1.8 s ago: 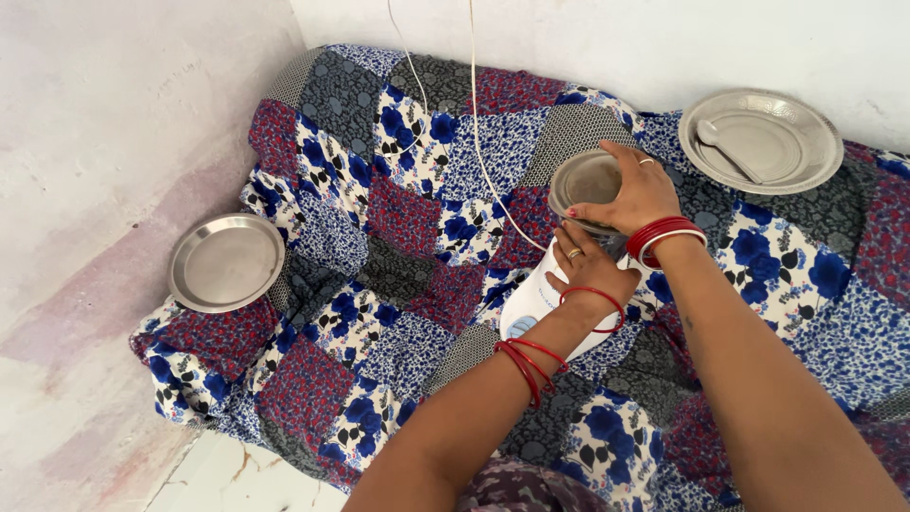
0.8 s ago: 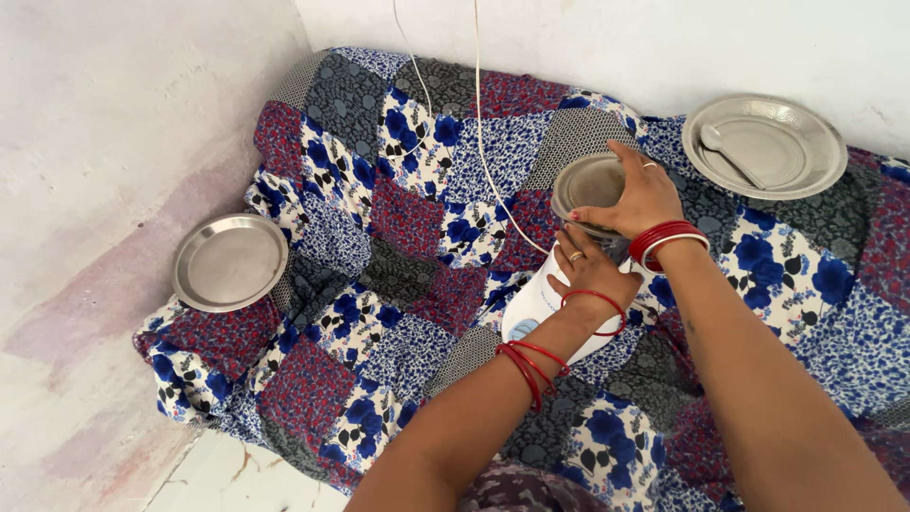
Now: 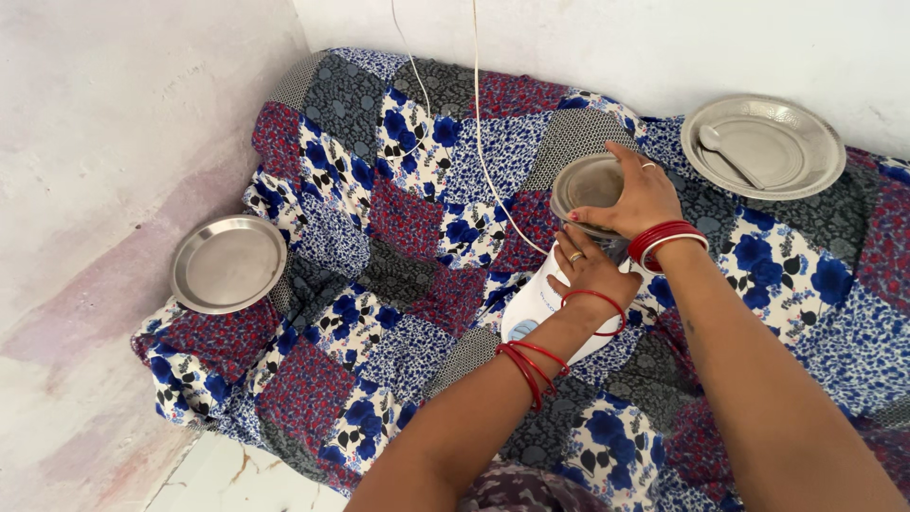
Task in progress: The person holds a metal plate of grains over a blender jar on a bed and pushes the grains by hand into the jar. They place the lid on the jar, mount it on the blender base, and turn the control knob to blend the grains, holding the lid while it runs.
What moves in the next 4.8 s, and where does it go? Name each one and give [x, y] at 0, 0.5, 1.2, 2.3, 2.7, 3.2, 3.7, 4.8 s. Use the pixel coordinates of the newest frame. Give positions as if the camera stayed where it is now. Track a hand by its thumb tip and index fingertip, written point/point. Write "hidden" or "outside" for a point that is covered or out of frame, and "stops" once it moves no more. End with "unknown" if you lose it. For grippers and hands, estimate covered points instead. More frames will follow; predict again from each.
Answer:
right hand: [573, 218]/[612, 142] [572, 219]/[612, 143] [572, 219]/[612, 144] [592, 186]/[595, 162] [592, 185]/[589, 171] [573, 198]/[583, 173] stops

